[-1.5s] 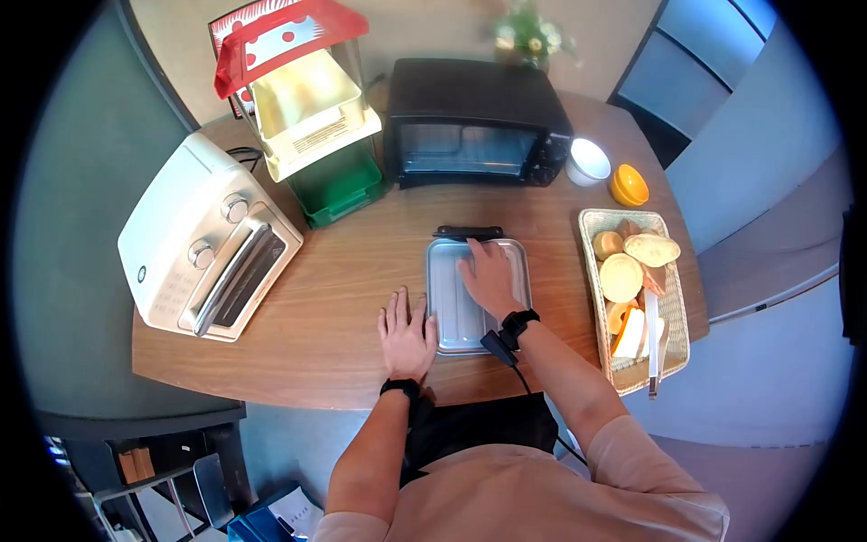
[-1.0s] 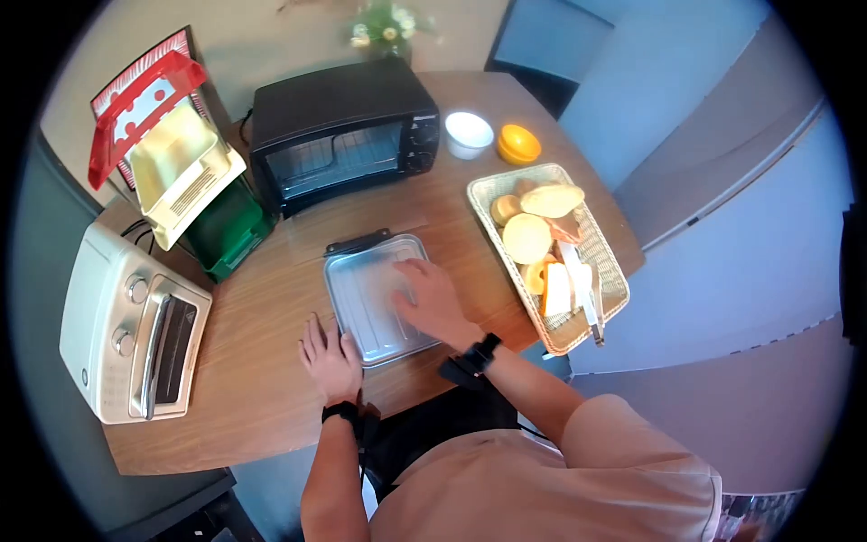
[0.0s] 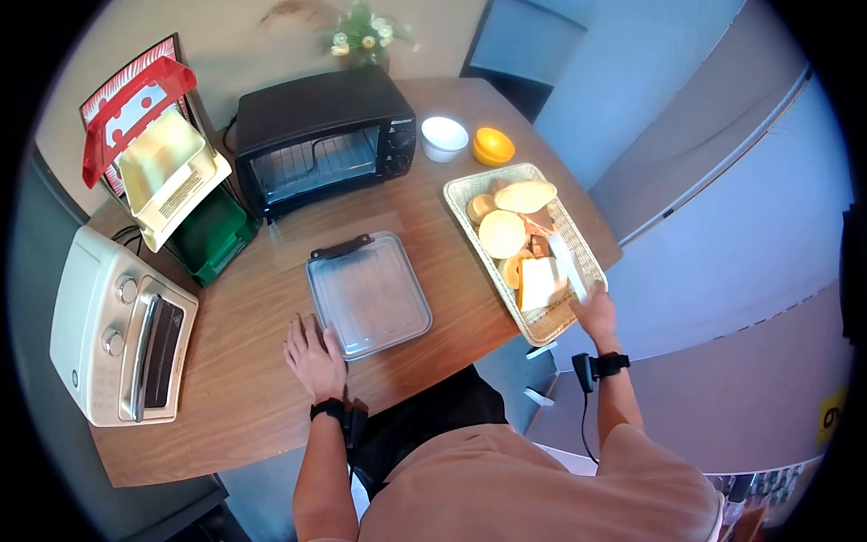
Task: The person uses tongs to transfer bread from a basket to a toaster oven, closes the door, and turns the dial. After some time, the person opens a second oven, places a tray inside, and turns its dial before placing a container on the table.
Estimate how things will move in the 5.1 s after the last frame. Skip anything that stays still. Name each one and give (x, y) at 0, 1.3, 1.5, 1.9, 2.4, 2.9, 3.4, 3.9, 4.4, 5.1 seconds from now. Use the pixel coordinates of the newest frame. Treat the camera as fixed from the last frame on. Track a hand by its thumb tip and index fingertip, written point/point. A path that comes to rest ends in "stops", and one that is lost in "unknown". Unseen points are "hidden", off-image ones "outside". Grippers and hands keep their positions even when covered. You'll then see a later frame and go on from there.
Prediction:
white and metal tongs: (569, 264) (556, 190) (575, 204) (589, 240) (587, 270) (580, 276) (589, 288) (585, 272) (601, 271) (596, 273)
long striped bread roll: (524, 196) (538, 188) (538, 190) (549, 216) (548, 253) (558, 299) stops
right hand: (570, 297)/(596, 279) (584, 206)/(594, 201) (594, 222)/(588, 228) (603, 250)/(592, 263) (608, 283)/(600, 297) (599, 305)/(601, 305) (601, 315)/(611, 311) (615, 278)/(617, 259) (636, 285)/(633, 266) (642, 279)/(636, 260)

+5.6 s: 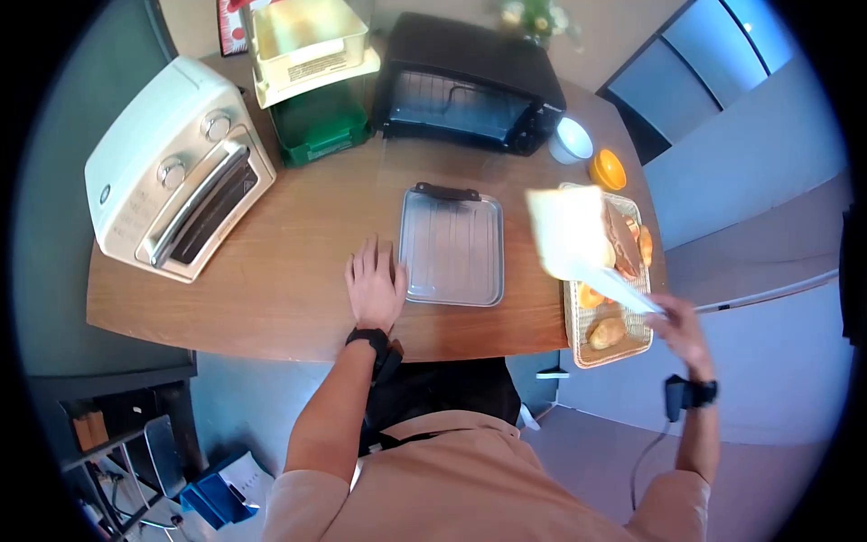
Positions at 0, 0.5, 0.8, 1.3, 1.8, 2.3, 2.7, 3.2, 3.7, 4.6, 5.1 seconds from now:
white and metal tongs: (616, 289) (486, 139) (466, 106) (466, 109) (459, 106) (456, 107) (525, 158) (653, 350) (616, 351) (642, 337) (624, 313)
slice of white bread: (569, 230) (449, 100) (425, 85) stops
right hand: (647, 316)/(645, 299) (504, 149)/(505, 160) (480, 111)/(485, 124) (484, 126)/(504, 121) (470, 123)/(497, 115) (466, 121)/(494, 111) (546, 192)/(559, 182) (666, 370)/(675, 362) (627, 371)/(645, 362) (653, 366)/(668, 353) (635, 336)/(646, 305)

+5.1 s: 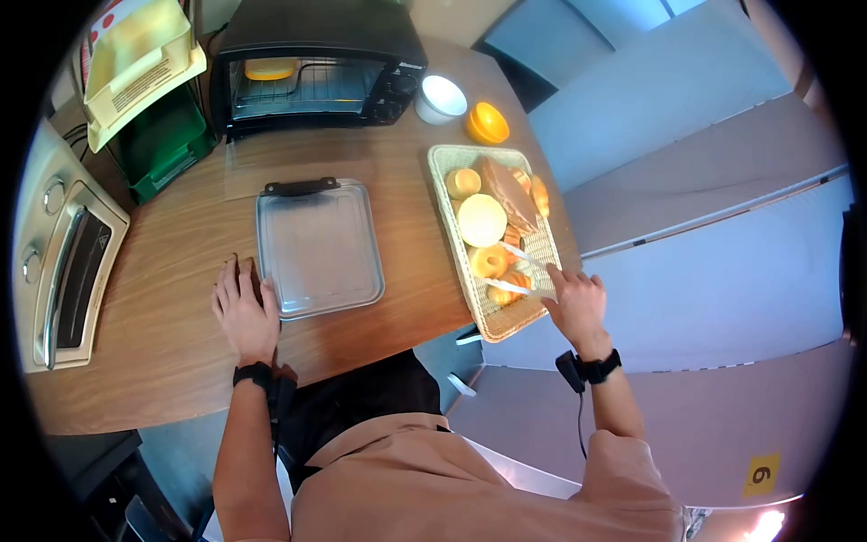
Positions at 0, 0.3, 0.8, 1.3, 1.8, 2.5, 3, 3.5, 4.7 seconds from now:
white and metal tongs: (528, 276) (535, 283) (566, 289) (562, 284) (561, 278) (600, 270) (384, 141) (347, 78) (333, 60)
small ring doughnut: (489, 260) (516, 253) (536, 257) (540, 263) (541, 264) (569, 239) (342, 115) (322, 74) (318, 53)
right hand: (546, 298)/(552, 263) (561, 310)/(558, 306) (572, 315)/(586, 309) (573, 309)/(592, 297) (581, 294)/(588, 278) (619, 301)/(630, 278) (416, 164)/(426, 149) (370, 92)/(393, 82) (343, 77)/(374, 77)

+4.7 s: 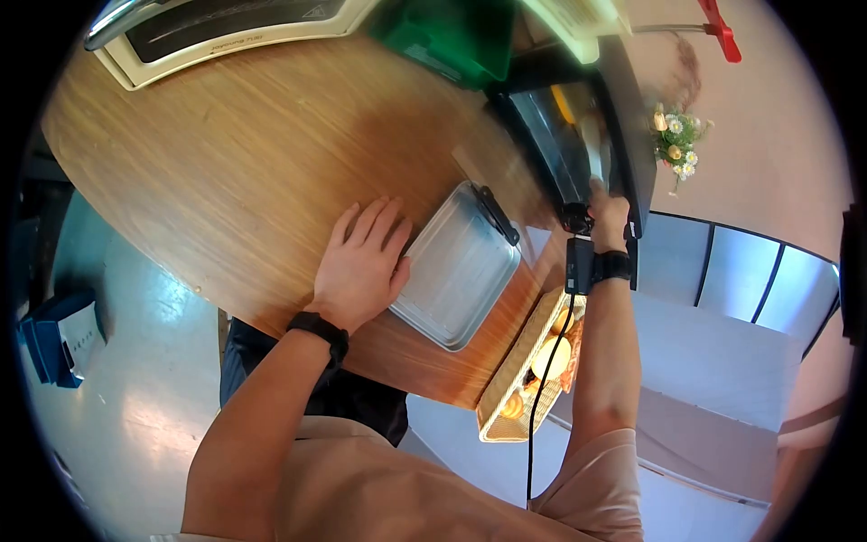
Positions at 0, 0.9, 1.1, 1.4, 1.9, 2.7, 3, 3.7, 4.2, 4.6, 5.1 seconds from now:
white and metal tongs: (595, 152) (504, 383) (538, 411) (540, 392) (560, 435) (535, 448) (537, 431) (543, 445) (589, 279) (592, 196) (597, 203)
round bun: (550, 358) (550, 358) (550, 358) (552, 356) (570, 397) (538, 415) (536, 413) (544, 420) (589, 227) (589, 167) (585, 165)
right hand: (590, 174)/(597, 194) (496, 424)/(503, 415) (525, 439)/(519, 433) (528, 424)/(517, 419) (544, 462)/(565, 460) (529, 475)/(548, 467) (539, 454)/(552, 454) (544, 469)/(552, 466) (585, 320)/(594, 313) (590, 220)/(598, 232) (587, 227)/(600, 242)

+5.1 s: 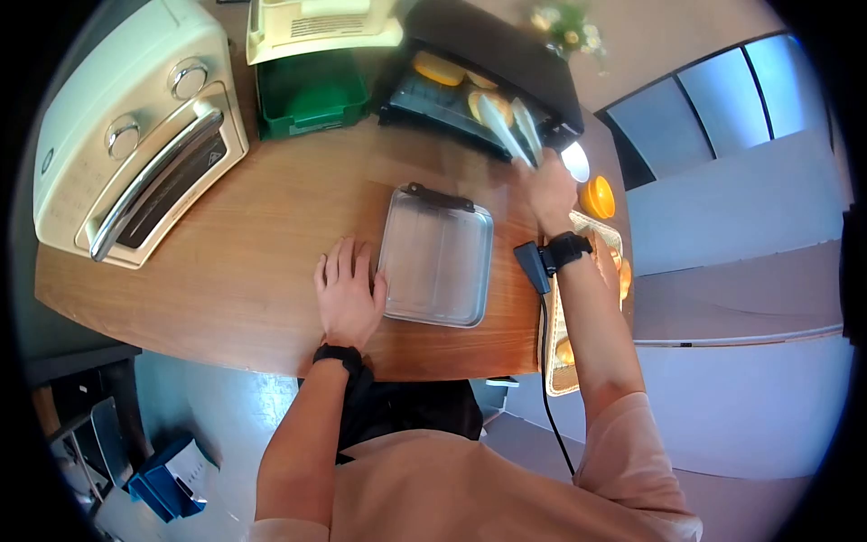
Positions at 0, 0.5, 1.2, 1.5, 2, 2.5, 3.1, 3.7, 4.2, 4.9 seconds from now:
white and metal tongs: (511, 131) (521, 137) (617, 384) (615, 366) (608, 358) (610, 321) (492, 105) (481, 111) (477, 101) (471, 100)
long striped bread roll: (565, 351) (565, 351) (565, 351) (565, 351) (573, 350) (565, 298) (449, 90) (438, 90) (439, 87) (432, 84)
right hand: (515, 156)/(540, 160) (526, 169)/(551, 171) (628, 410)/(641, 384) (637, 381)/(644, 357) (633, 368)/(631, 352) (639, 353)/(646, 321) (521, 137)/(529, 115) (508, 137)/(528, 111) (506, 125)/(525, 112) (488, 127)/(513, 121)

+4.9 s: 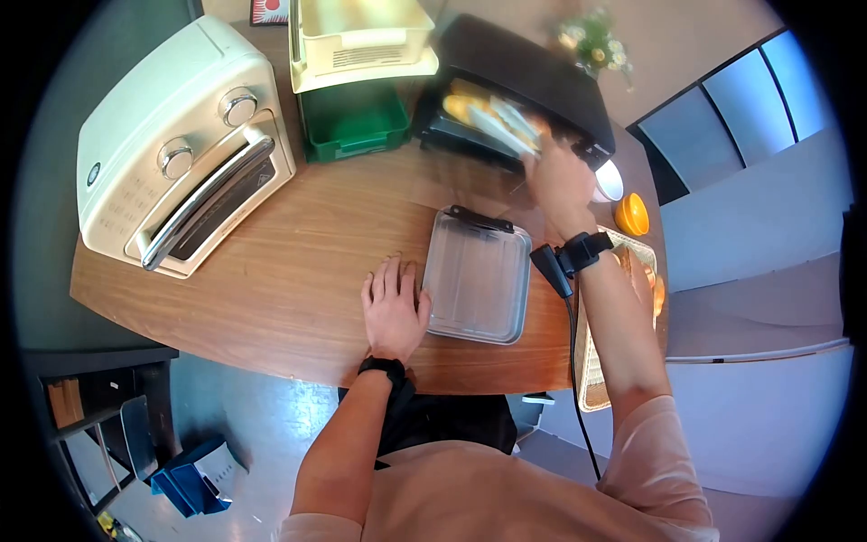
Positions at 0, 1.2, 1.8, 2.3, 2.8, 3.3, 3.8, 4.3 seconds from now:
white and metal tongs: (507, 126) (630, 369) (615, 355) (620, 356) (620, 356) (620, 356) (620, 356) hidden
glass oven door with black handle: (482, 191) (482, 191) (482, 191) (482, 191) (488, 192) (505, 123) stops
right hand: (524, 151)/(547, 145) (619, 394)/(643, 393) (604, 381)/(636, 377) (514, 251)/(504, 244) (497, 221)/(488, 222) (529, 158)/(520, 153) (515, 198)/(504, 195) (565, 181)/(572, 194)

